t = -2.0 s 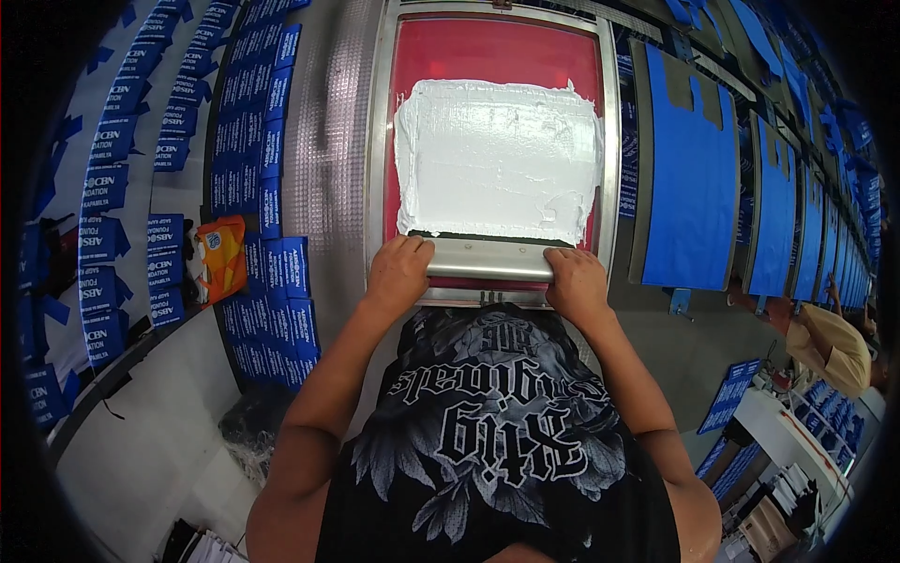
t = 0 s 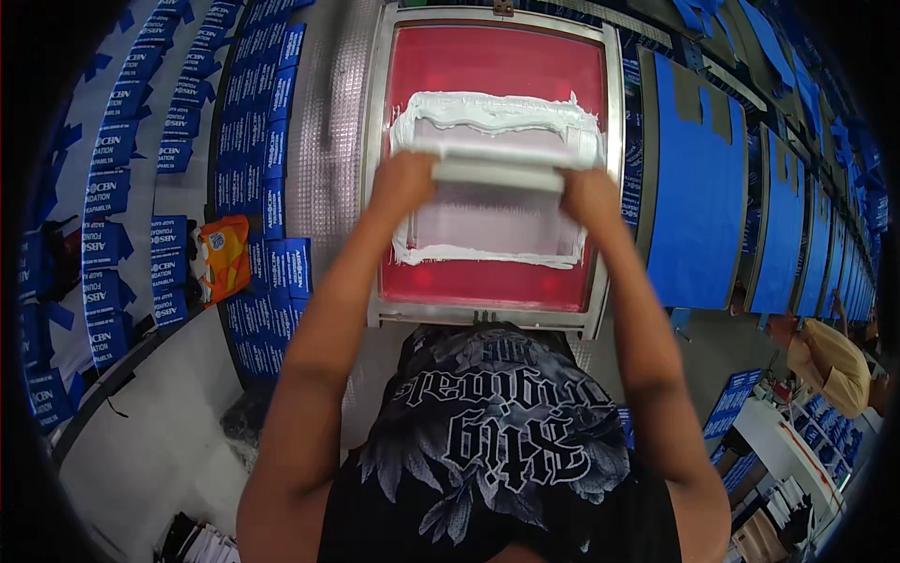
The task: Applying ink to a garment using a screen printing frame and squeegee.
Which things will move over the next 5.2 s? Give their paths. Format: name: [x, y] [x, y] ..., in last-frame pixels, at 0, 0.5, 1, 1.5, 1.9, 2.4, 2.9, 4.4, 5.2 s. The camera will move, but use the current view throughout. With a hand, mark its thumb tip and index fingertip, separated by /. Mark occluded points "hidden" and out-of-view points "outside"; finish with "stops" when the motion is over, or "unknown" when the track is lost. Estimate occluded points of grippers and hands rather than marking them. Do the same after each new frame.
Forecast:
metal-handled squeegee: [498, 170] [495, 199] [495, 235] [494, 261] [500, 104] [489, 88] [485, 121] [638, 232] [682, 222]
red screen printing frame: [496, 165] [496, 165] [496, 165] [496, 165] [496, 165] [493, 154] [496, 160] [628, 189] [674, 201]
left hand: [431, 186]/[437, 176] [429, 199]/[436, 186] [426, 227]/[435, 216] [427, 255]/[438, 242] [437, 108]/[433, 87] [491, 329]/[489, 336] [498, 327]/[496, 348] [496, 240]/[482, 223] [592, 237]/[574, 229]
right hand: [572, 200]/[561, 182] [569, 210]/[557, 194] [566, 238]/[554, 221] [567, 266]/[557, 257] [580, 117]/[562, 97] [572, 104]/[557, 81] [556, 141]/[535, 118] [704, 266]/[704, 249] [734, 242]/[731, 229]

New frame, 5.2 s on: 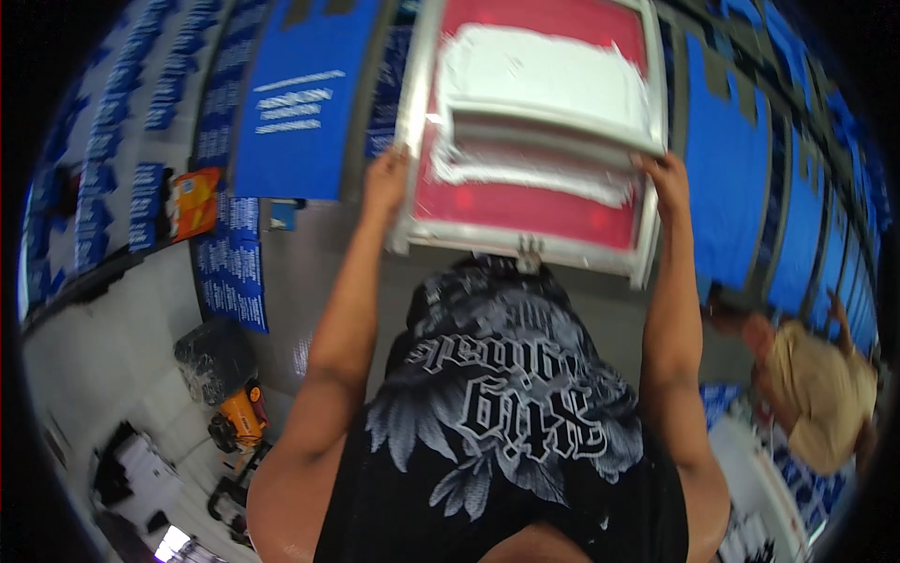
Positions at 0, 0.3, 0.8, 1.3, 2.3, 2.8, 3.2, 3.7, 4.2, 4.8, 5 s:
metal-handled squeegee: [551, 137] [542, 136] [548, 155] [549, 151] [539, 162] [550, 89] [558, 65] [551, 80] [542, 123] [541, 39] [540, 36]
left hand: [404, 149]/[402, 147] [401, 143]/[397, 141] [404, 146]/[398, 140] [466, 133]/[470, 119] [459, 157]/[469, 137] [478, 91]/[475, 73] [491, 70]/[485, 53] [482, 77]/[482, 64] [472, 119]/[477, 102] [506, 252]/[493, 265] [516, 265]/[515, 283]
right hand: [635, 160]/[638, 149] [628, 165]/[630, 153] [628, 177]/[630, 162] [631, 181]/[620, 155] [627, 187]/[613, 164] [633, 131]/[619, 111] [632, 106]/[619, 86] [627, 114]/[615, 95] [621, 154]/[612, 134] [624, 70]/[612, 51] [602, 53]/[587, 33]

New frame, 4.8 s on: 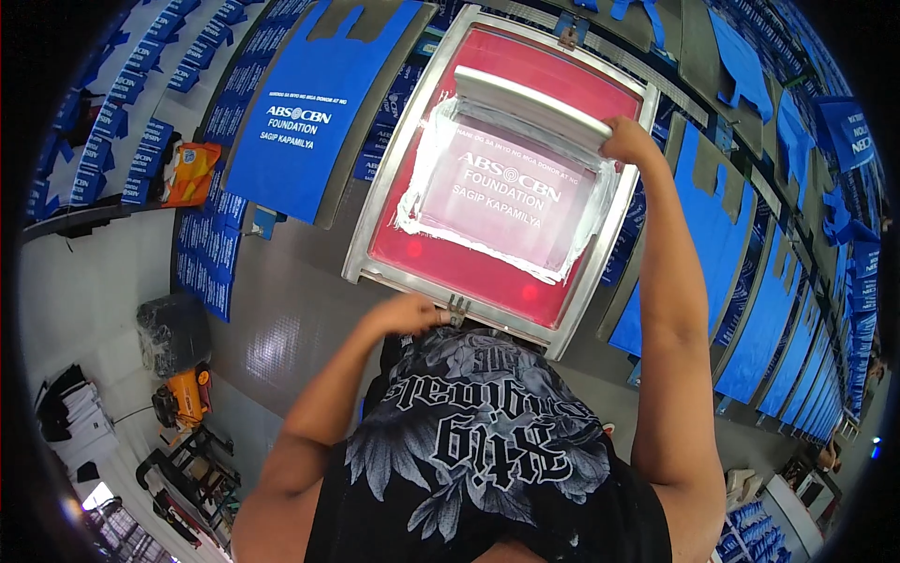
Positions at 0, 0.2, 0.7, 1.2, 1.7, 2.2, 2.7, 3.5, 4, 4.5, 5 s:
metal-handled squeegee: [536, 108] [535, 106] [493, 251] [491, 231] [498, 242] [492, 233] [536, 140] [489, 258] [490, 247] [536, 121] [534, 107]
left hand: [452, 306]/[439, 315] [460, 319]/[457, 334] [469, 320]/[463, 338] [465, 316]/[456, 328] [434, 214]/[441, 198] [420, 217]/[434, 199] [467, 133]/[474, 119] [424, 228]/[435, 218] [424, 223]/[438, 210] [482, 99]/[480, 73] [464, 323]/[459, 338]
right hand: [607, 153]/[601, 131] [589, 133]/[581, 109] [541, 276]/[528, 251] [550, 269]/[554, 247] [568, 278]/[563, 259] [566, 272]/[558, 248] [601, 190]/[594, 168] [563, 290]/[554, 264] [567, 285]/[560, 258] [611, 158]/[599, 135] [596, 133]/[586, 112]

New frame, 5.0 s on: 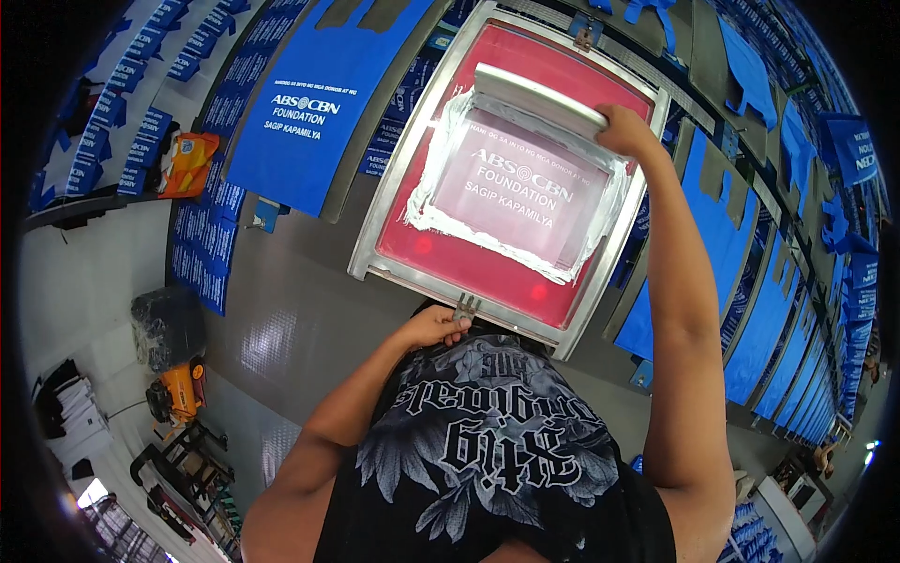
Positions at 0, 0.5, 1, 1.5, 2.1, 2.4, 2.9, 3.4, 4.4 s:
metal-handled squeegee: [544, 107] [519, 196] [489, 226] [518, 200] [511, 153] [539, 159] [513, 206] [511, 207] [674, 304]
red screen printing frame: [520, 173] [514, 181] [501, 183] [497, 222] [497, 222] [497, 222] [497, 222] [526, 184] [687, 280]
left hand: [470, 322]/[463, 337] [481, 334]/[472, 354] [483, 309]/[472, 327] [431, 329]/[429, 337] [414, 396]/[419, 403] [377, 412]/[384, 415] [399, 390]/[400, 394] [350, 203]/[343, 199] [585, 286]/[573, 268]
right hand: [605, 135]/[595, 114] [581, 223]/[567, 196] [553, 266]/[553, 241] [567, 227]/[565, 205] [566, 207]/[582, 170] [587, 192]/[596, 158] [582, 246]/[596, 224] [576, 250]/[593, 232] [710, 344]/[716, 332]

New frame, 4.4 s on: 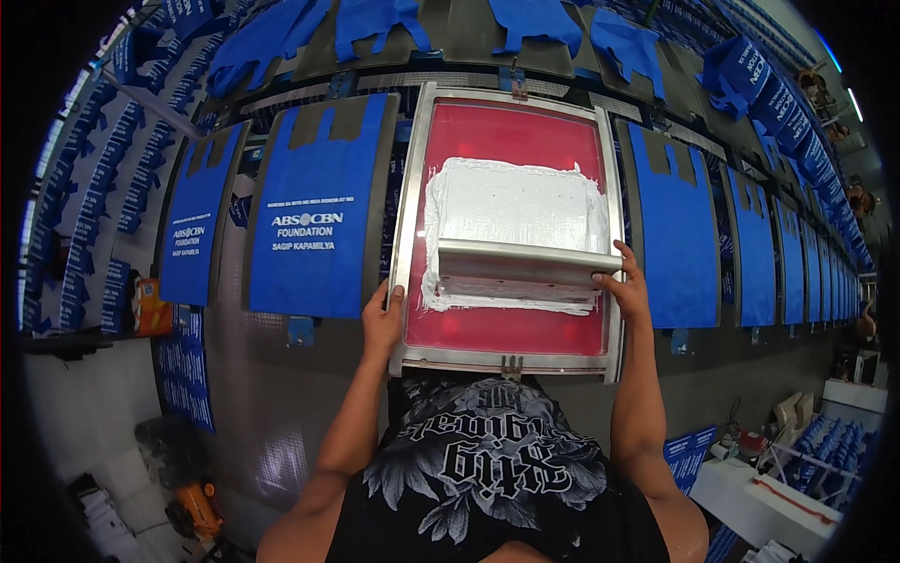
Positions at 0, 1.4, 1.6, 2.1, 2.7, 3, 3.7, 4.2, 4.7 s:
metal-handled squeegee: [525, 262] [532, 287] [521, 197] [522, 273] [524, 241] [524, 269] [527, 305] [526, 309] [517, 161]
left hand: [398, 286]/[393, 277] [463, 291]/[466, 279] [463, 211]/[466, 194] [459, 281]/[463, 263] [464, 245]/[467, 233] [458, 271]/[464, 253] [460, 304]/[468, 289] [460, 303]/[468, 285] [470, 167]/[454, 139]
right hand: [595, 280]/[600, 263] [600, 299]/[587, 281] [588, 215]/[576, 200] [588, 277]/[576, 262] [588, 253]/[575, 235] [596, 273]/[581, 256] [592, 302]/[578, 290] [596, 307]/[581, 290] [586, 171]/[567, 155]

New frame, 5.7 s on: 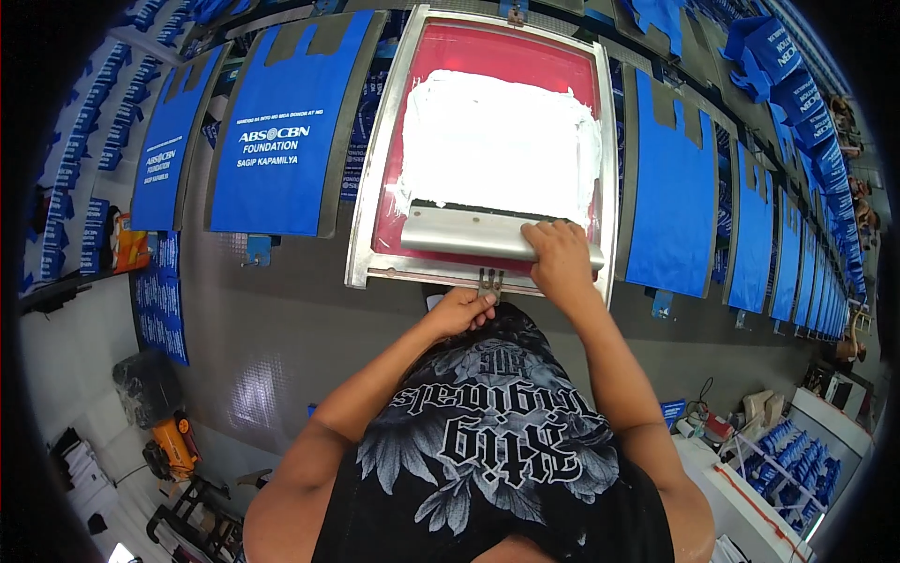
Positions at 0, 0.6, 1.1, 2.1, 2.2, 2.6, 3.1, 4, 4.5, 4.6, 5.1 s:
metal-handled squeegee: [498, 236] [491, 210] [510, 121] [493, 240] [495, 200] [495, 227] [496, 195] [504, 86] [500, 112] [489, 206] [501, 214]
left hand: [494, 294]/[490, 317] [470, 274]/[447, 254] [441, 125]/[443, 112] [420, 228]/[436, 208] [424, 192]/[435, 174] [427, 215]/[435, 198] [424, 185]/[432, 167] [477, 310]/[464, 318] [498, 304]/[492, 328] [493, 303]/[487, 328] [481, 295]/[459, 312]
right hand: [547, 247]/[530, 225] [572, 230]/[565, 210] [583, 150]/[574, 134] [567, 250]/[556, 230] [567, 215]/[557, 199] [572, 239]/[560, 220] [578, 214]/[563, 193] [575, 105]/[561, 86] [565, 131]/[547, 110] [552, 219]/[538, 202] [579, 232]/[579, 216]

